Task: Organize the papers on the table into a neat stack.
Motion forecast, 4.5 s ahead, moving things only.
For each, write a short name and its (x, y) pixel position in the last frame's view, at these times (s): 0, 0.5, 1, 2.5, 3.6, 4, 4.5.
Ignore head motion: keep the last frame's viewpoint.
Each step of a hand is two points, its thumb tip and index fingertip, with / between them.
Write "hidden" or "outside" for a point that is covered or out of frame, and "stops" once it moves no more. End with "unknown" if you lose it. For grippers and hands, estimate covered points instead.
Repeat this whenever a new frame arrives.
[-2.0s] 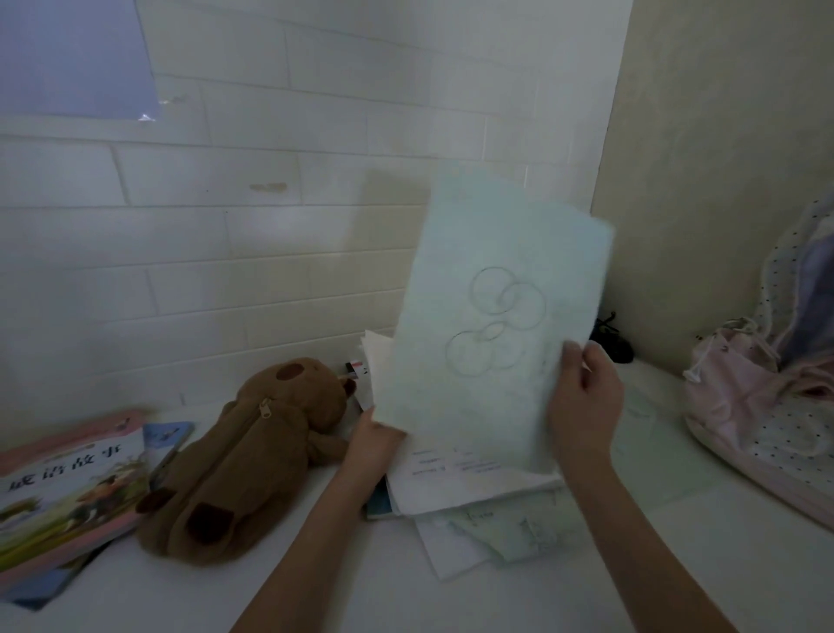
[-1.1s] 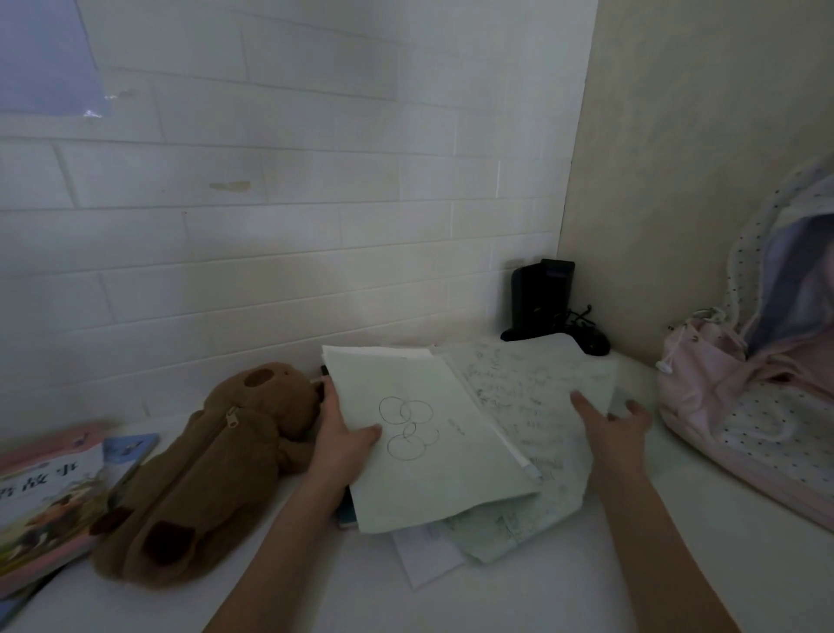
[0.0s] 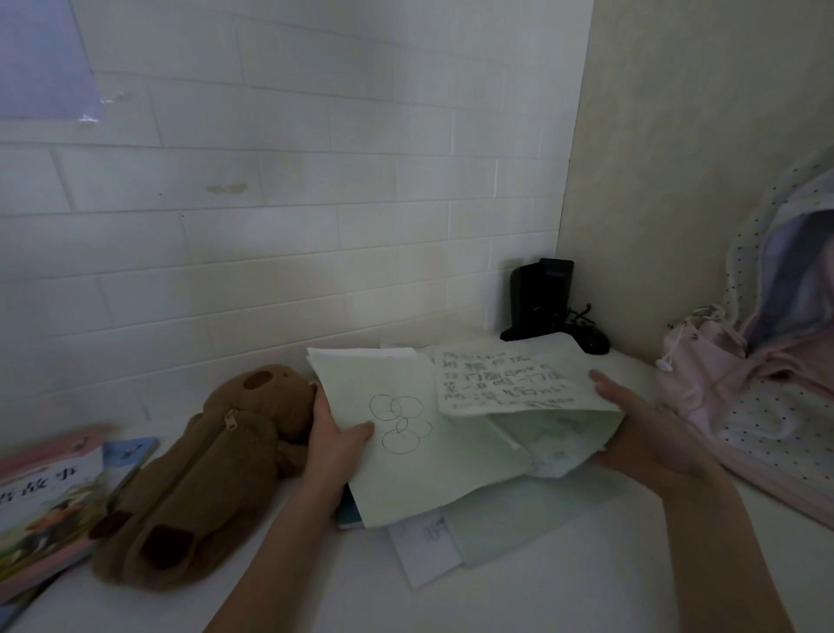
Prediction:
stack of green and white papers: (414, 437) (418, 440) (422, 451) (416, 450) (419, 445) (421, 447) (427, 449)
green sheet with large handwriting: (521, 398) (558, 306) (412, 419) (339, 385) hidden hidden hidden
blank green sheet: (521, 512) (521, 512) (521, 512) (435, 424) (410, 418) (414, 421) (367, 417)
green sheet with lines of notes: hidden (542, 378) (542, 378) (542, 378) (542, 378) (510, 360) (446, 396)
left hand: (370, 424)/(340, 378) (373, 429)/(324, 364) (376, 429)/(357, 402) (385, 412)/(353, 381) (372, 432)/(331, 383) (373, 433)/(322, 379) (373, 435)/(336, 378)
right hand: (584, 383)/(566, 377) (604, 367)/(602, 356) (492, 422)/(512, 410) (482, 409)/(527, 405) (559, 401)/(602, 385) (537, 396)/(550, 341) (529, 413)/(528, 404)

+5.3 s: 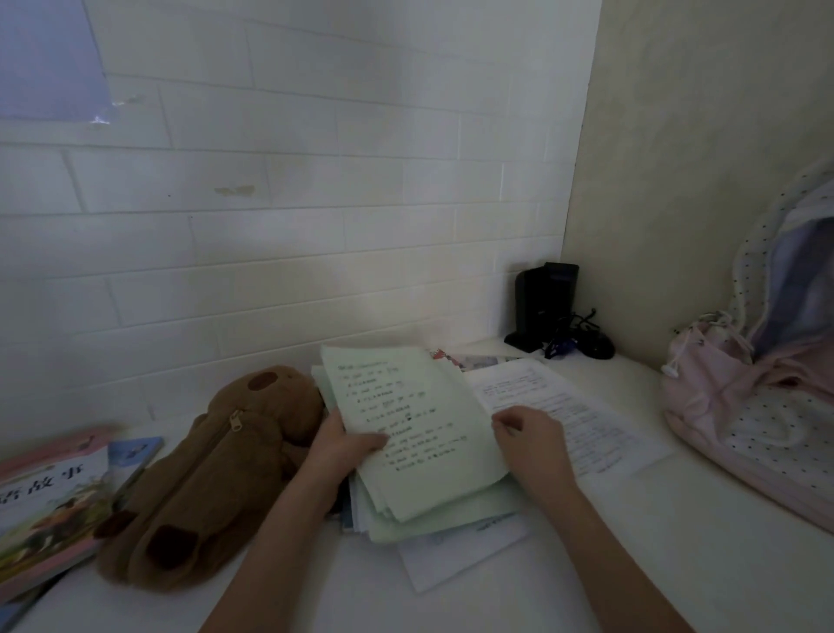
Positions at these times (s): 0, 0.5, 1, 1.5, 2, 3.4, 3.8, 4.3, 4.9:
stack of green and white papers: (420, 446) (403, 456) (388, 437) (391, 437) (408, 452) (413, 452) (395, 450) (418, 447) (430, 412)
green sheet with lines of notes: (410, 428) (390, 436) (371, 417) (375, 419) hidden hidden hidden hidden hidden
white worksheet with picture: (573, 420) (528, 396) (545, 406) (519, 387) (412, 415) (361, 407) (375, 420) (409, 424) hidden
white sheet with dense text: hidden hidden hidden hidden (562, 418) (467, 437) (500, 446) (515, 362) (443, 418)
left hand: (387, 425)/(378, 404) (344, 437)/(308, 375) (329, 420)/(302, 363) (331, 428)/(330, 377) (357, 399)/(362, 410) (367, 436)/(336, 382) (366, 438)/(347, 386) (369, 427)/(363, 397) (393, 431)/(375, 387)
right hand: (501, 417)/(497, 418) (566, 429)/(582, 393) (524, 413)/(550, 378) (601, 403)/(594, 397) (470, 437)/(478, 399) (545, 396)/(512, 442) (546, 436)/(549, 431) (509, 408)/(527, 353) (473, 415)/(499, 380)

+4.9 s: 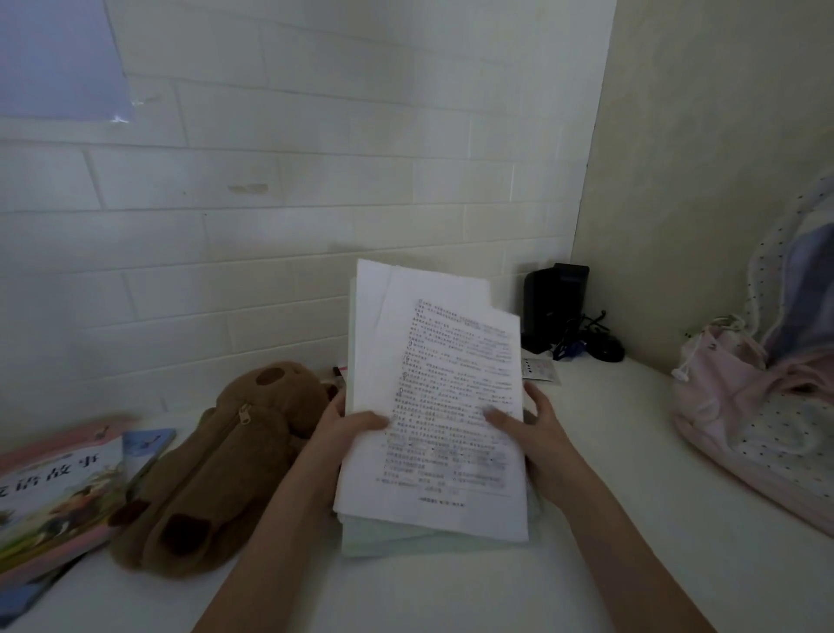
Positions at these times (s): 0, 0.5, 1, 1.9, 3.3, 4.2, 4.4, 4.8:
stack of green and white papers: (437, 411) (569, 291) (608, 381) (556, 422) (550, 464) (574, 437) (596, 431) (666, 461)
white sheet with dense text: (450, 418) (585, 307) (606, 385) (555, 421) (549, 500) (574, 437) (595, 431) (666, 461)
left hand: (399, 428)/(382, 385) (501, 367)/(490, 322) (552, 397)/(542, 363) (515, 444)/(499, 395) (499, 497)/(503, 463) (525, 457)/(511, 417) (521, 454)/(511, 429) (658, 492)/(576, 410)
right hand: (480, 415)/(506, 381) (596, 331)/(596, 300) (639, 362)/(652, 339) (576, 471)/(571, 442) (588, 463)/(586, 441) (591, 449)/(596, 428) (596, 457)/(603, 430) (721, 441)/(714, 352)

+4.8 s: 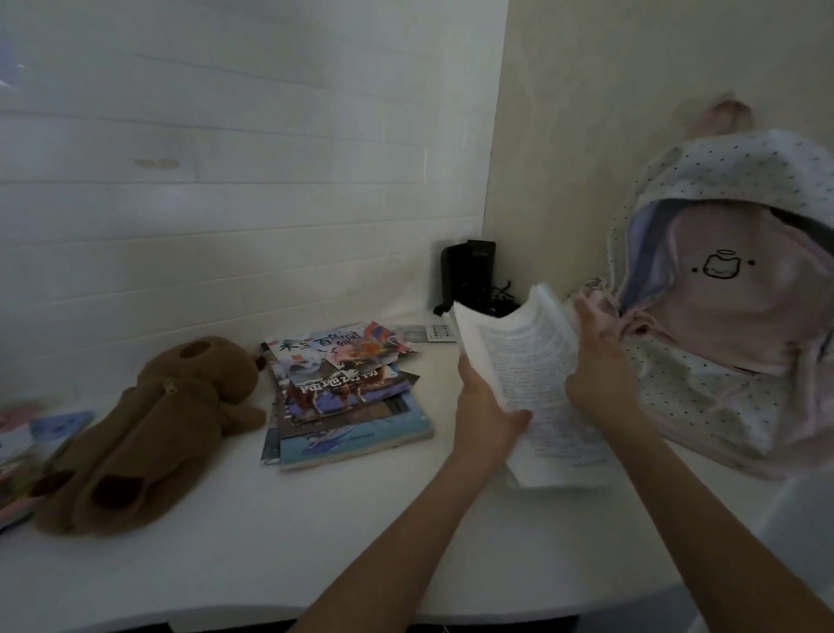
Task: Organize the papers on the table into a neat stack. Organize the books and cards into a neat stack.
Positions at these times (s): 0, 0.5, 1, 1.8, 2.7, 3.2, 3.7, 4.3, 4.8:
stack of green and white papers: (537, 385) (547, 410) (536, 401) stops
white sheet with dense text: (537, 385) (547, 410) (536, 401) stops
small picture books with phoenix cover: (345, 350) (345, 350) (371, 348) (362, 366) (393, 343) (368, 356) (383, 348) (416, 350) (402, 328)
book with camel cover: (341, 389) (341, 389) (341, 389) (330, 369) (314, 333) (311, 324) (321, 314) (318, 331) (319, 366)
left hand: (532, 409)/(474, 355) (449, 360)/(430, 348) (387, 382)/(371, 387) (313, 368)/(283, 355) (309, 358)/(298, 359) (324, 358)/(300, 344) (317, 341)/(291, 318) (306, 354)/(280, 327) (315, 364)/(298, 340)
right hand: (578, 368)/(573, 301) (499, 382)/(486, 367) (394, 358)/(422, 349) (420, 361)/(417, 363) (438, 349)/(442, 345) (398, 379)/(415, 363) (405, 370)/(417, 373) (433, 369)/(437, 366) (419, 357)/(419, 348)

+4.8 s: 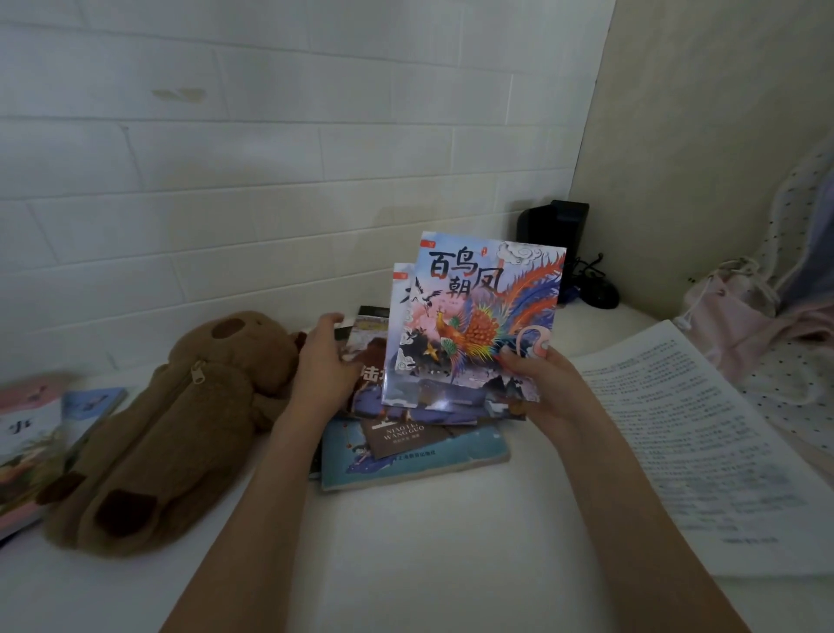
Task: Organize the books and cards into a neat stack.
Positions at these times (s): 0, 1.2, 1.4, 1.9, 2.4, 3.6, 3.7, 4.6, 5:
small picture books with phoenix cover: (480, 320) (535, 338) (534, 346) (495, 369) (461, 386) (568, 385) (568, 385) (519, 390) (353, 453)
book with camel cover: (371, 365) (412, 369) (417, 368) (403, 374) (382, 361) (409, 391) (409, 388) (347, 280) (367, 274)
brown animal book: (407, 435) (407, 435) (407, 435) (407, 435) (347, 323) (339, 331) (337, 331) (227, 277) (247, 271)
blue and purple textbook: (410, 457) (410, 457) (410, 457) (410, 457) (410, 457) (410, 457) (410, 457) (454, 326) (473, 312)
left hand: (366, 350)/(348, 320) (432, 427)/(424, 358) (433, 432)/(422, 362) (384, 353)/(355, 334) (382, 355)/(378, 346) (381, 366)/(365, 348) (377, 364)/(367, 349) (318, 296)/(319, 299) (339, 301)/(349, 305)
right hand: (494, 354)/(495, 342) (531, 340)/(546, 328) (532, 345)/(544, 338) (499, 370)/(507, 362) (472, 385)/(480, 377) (434, 392)/(459, 368) (435, 396)/(462, 361) (514, 371)/(579, 342) (548, 300)/(481, 317)

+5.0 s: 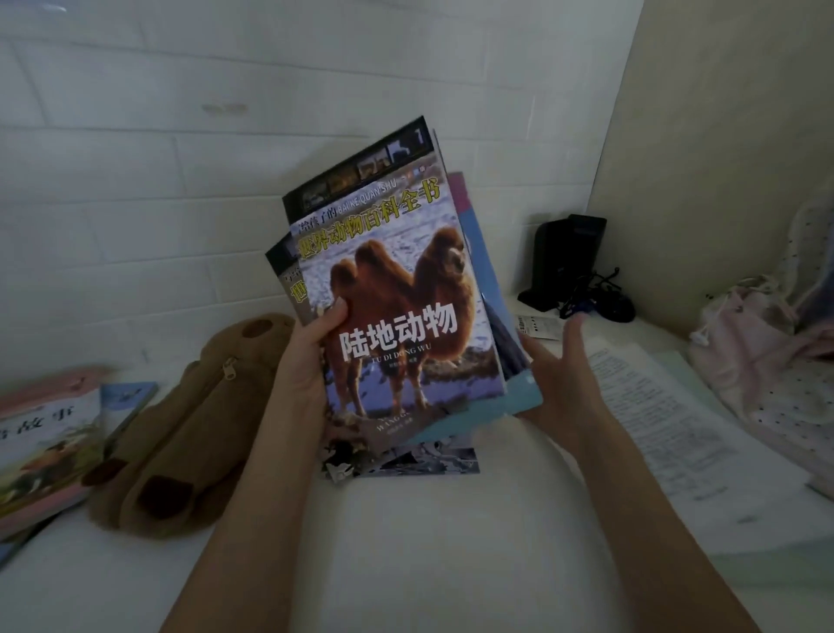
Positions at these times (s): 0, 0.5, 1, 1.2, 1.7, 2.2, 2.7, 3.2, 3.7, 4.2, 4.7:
stack of green and white papers: (678, 450) (678, 450) (660, 453) (667, 458) (751, 543) (751, 543) (705, 437) (713, 369) (669, 484) stops
white sheet with dense text: (671, 444) (671, 444) (660, 441) (668, 451) (708, 529) hidden hidden hidden hidden hidden hidden
small picture books with phoenix cover: (349, 457) (349, 457) (349, 457) (349, 457) (349, 457) (349, 457) (349, 457) (349, 457) (349, 457) (349, 457) (382, 437)
book with camel cover: (394, 281) (429, 326) (428, 316) (434, 318) (698, 378) (678, 482) (667, 431) (668, 383) (662, 478) stops
brown animal book: (289, 274) (542, 262) hidden hidden hidden hidden hidden hidden hidden hidden hidden
blue and purple textbook: (495, 320) (443, 206) (443, 198) (449, 197) (697, 258) (638, 389) (672, 292) (730, 241) (630, 386) (639, 398) (613, 384)
left hand: (367, 306)/(372, 310) (419, 322)/(364, 292) (411, 306)/(344, 306) (425, 300)/(358, 305) (636, 315)/(596, 319) (621, 430)/(546, 373) (637, 401)/(528, 354) (623, 389)/(593, 385) (626, 432)/(545, 398) (556, 401)/(553, 381) (389, 403)/(384, 376)
right hand: (566, 311)/(499, 326) (464, 345)/(485, 319) (582, 421)/(606, 390) (602, 418)/(636, 412) (735, 349)/(734, 349) (705, 431)/(743, 454) (715, 429)/(700, 415) (692, 393)/(700, 397) (668, 444)/(736, 404) (593, 420)/(595, 377) (419, 402)/(445, 377)

